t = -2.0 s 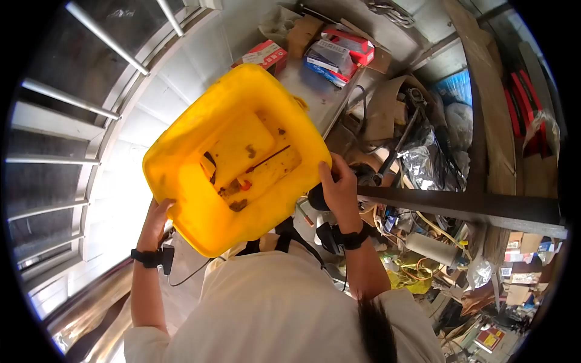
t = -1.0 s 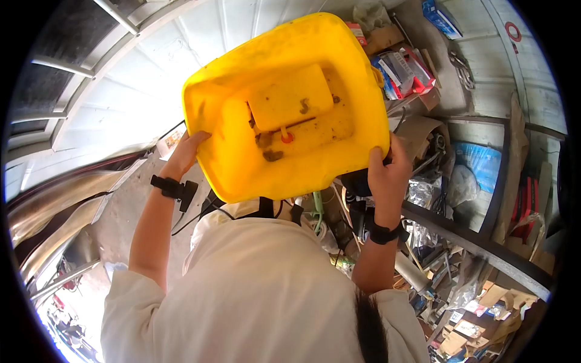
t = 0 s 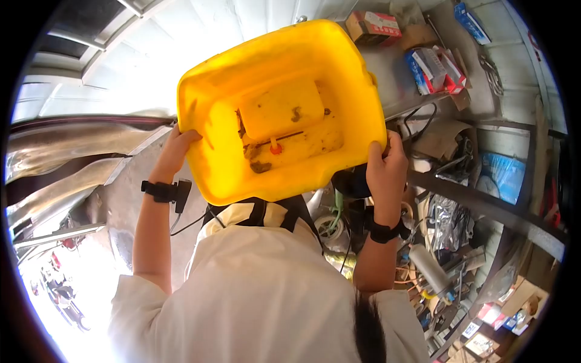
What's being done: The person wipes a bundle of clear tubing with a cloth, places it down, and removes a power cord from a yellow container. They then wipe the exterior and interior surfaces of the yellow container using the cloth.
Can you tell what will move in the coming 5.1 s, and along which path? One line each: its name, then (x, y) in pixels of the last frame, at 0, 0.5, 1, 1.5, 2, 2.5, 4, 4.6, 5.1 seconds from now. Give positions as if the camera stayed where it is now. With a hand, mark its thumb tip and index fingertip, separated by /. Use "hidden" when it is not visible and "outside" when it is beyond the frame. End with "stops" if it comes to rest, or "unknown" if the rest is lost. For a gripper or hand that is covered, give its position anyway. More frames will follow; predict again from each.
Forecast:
yellow plastic container: (281, 113) (224, 156) (234, 163) (251, 160) (251, 159) (246, 141) (254, 135) (255, 138) (283, 145)
dark blue cloth: (350, 182) (271, 192) (274, 182) (276, 177) (277, 174) (275, 163) (254, 140) (261, 140) (273, 161)
left hand: (198, 133)/(204, 119) (181, 170)/(186, 162) (201, 170)/(200, 164) (231, 181)/(231, 165) (238, 185)/(239, 184) (226, 139)/(224, 137) (222, 143)/(229, 146) (225, 154)/(233, 156) (259, 149)/(257, 145)
right hand: (376, 141)/(377, 136) (277, 165)/(285, 153) (272, 164)/(275, 160) (277, 163)/(280, 159) (278, 160)/(281, 155) (271, 160)/(276, 159) (238, 140)/(247, 132) (251, 150)/(252, 138) (304, 164)/(314, 158)

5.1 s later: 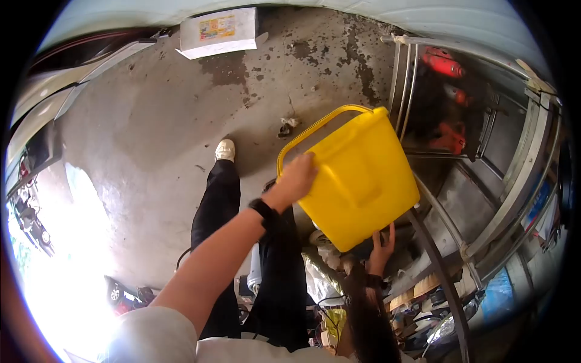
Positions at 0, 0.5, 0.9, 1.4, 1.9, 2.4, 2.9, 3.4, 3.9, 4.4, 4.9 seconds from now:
yellow plastic container: (356, 177) (296, 146) (239, 110) (225, 124) (215, 113) (211, 122) (191, 116) (176, 120) stops
dark blue cloth: (330, 202) (325, 217) (311, 197) (298, 207) (271, 204) (261, 173) (247, 135) (176, 156) (178, 148) (175, 152) (159, 166)
left hand: (315, 171)/(311, 156) (296, 214)/(296, 197) (247, 185)/(252, 165) (224, 191)/(229, 182) (187, 164)/(191, 151) (195, 168)/(195, 154) (154, 115)/(156, 104) (148, 117)/(127, 110) (171, 150)/(184, 140) (174, 162)/(166, 155) (160, 177)/(142, 159)
right hand: (375, 231)/(389, 222) (334, 204)/(340, 197) (319, 190)/(325, 181) (308, 197)/(312, 191) (283, 189)/(285, 183) (280, 157)/(282, 149) (255, 117)/(261, 108) (176, 151)/(172, 148) (169, 133)/(171, 126) (173, 139)/(174, 131) (174, 175)/(166, 149)

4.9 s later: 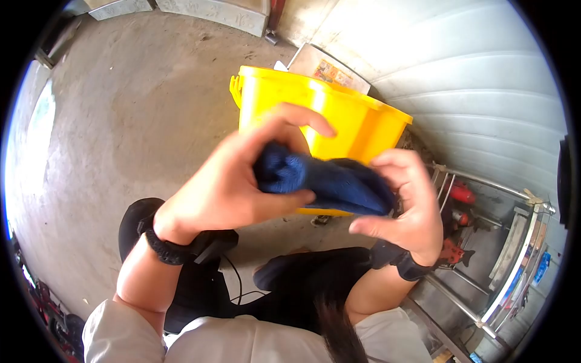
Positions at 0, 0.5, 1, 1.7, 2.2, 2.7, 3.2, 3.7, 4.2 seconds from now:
dark blue cloth: (327, 181) (311, 179) (304, 237) (338, 146) (337, 143) (330, 142) (288, 114) (284, 114) (281, 119)
left hand: (301, 203)/(306, 140) (317, 268)/(305, 259) outside (295, 155)/(294, 144) (297, 154)/(298, 139) (280, 129)/(293, 117) (263, 120)/(279, 84) (253, 125)/(238, 88) (247, 131)/(234, 91)
right hand: (351, 214)/(371, 164) (285, 184)/(293, 149) (403, 159)/(405, 148) (363, 112)/(387, 95) (373, 128)/(396, 99) (353, 146)/(377, 112) (297, 143)/(298, 100) (288, 133)/(289, 87) (264, 128)/(276, 90)

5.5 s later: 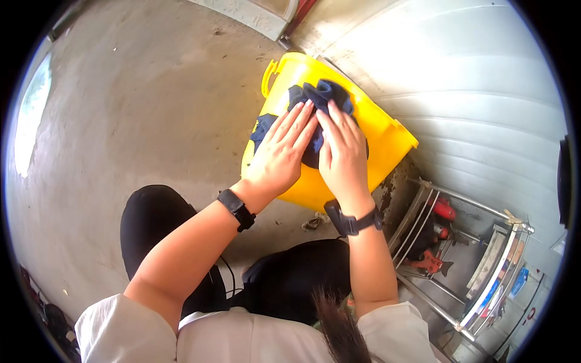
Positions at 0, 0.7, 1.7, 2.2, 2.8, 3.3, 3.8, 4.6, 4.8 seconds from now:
dark blue cloth: (315, 120) (423, 210) (343, 153) (344, 155) (344, 159) (341, 158) (335, 149) (319, 167) (320, 165)
left hand: (299, 145)/(315, 115) (347, 184)/(351, 174) (306, 145)/(328, 123) (301, 148)/(330, 125) (301, 156)/(324, 133) (288, 169)/(295, 140) (286, 182)/(295, 154) (282, 189)/(289, 160) (285, 184)/(294, 153)
right hand: (326, 137)/(323, 114) (474, 225)/(492, 203) (390, 126)/(396, 111) (399, 132)/(404, 125) (398, 136)/(404, 124) (305, 161)/(310, 126) (289, 128)/(298, 94) (331, 165)/(330, 136) (321, 171)/(318, 144)

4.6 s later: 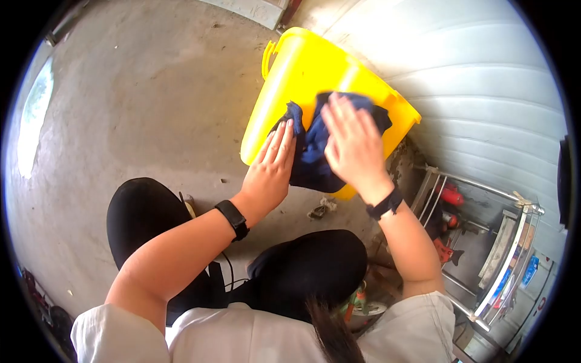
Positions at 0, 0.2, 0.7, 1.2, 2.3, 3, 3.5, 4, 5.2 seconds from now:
dark blue cloth: (320, 141) (320, 139) (327, 146) (338, 158) (350, 170) (352, 171) (356, 162) (332, 169) (310, 165)
left hand: (282, 166)/(289, 136) (285, 160)/(293, 127) (292, 162)/(310, 133) (295, 175)/(318, 143) (310, 181)/(325, 153) (312, 182)/(327, 156) (314, 181)/(330, 158) (296, 187)/(304, 157) (275, 181)/(292, 153)
right hand: (332, 138)/(329, 107) (322, 145)/(317, 116) (335, 154)/(329, 132) (347, 176)/(345, 150) (372, 155)/(387, 130) (387, 147)/(410, 130) (373, 140)/(385, 114) (350, 168)/(355, 143) (328, 178)/(321, 153)

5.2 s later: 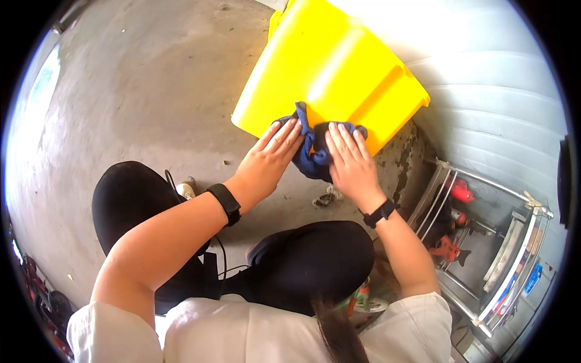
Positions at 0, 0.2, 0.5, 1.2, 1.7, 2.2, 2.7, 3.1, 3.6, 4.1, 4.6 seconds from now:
dark blue cloth: (316, 145) (308, 141) (307, 145) (311, 112) (283, 101) (290, 97) (295, 107) (342, 161) (341, 159) (332, 150) (344, 162)
left hand: (279, 161)/(297, 132) (280, 164)/(297, 134) (272, 149)/(279, 108) (288, 165)/(293, 126) (290, 157)/(296, 132) (290, 163)/(297, 137) (285, 173)/(296, 144) (292, 174)/(317, 149) (300, 177)/(319, 154) (297, 179)/(310, 157) (297, 176)/(317, 154)
right hand: (335, 160)/(328, 133) (320, 156)/(311, 128) (340, 160)/(334, 138) (316, 35)/(301, 20) (275, 94)/(253, 69) (285, 87)/(269, 60) (301, 115)/(289, 91) (364, 180)/(359, 158) (353, 171)/(349, 151) (335, 158)/(329, 135) (358, 175)/(355, 153)

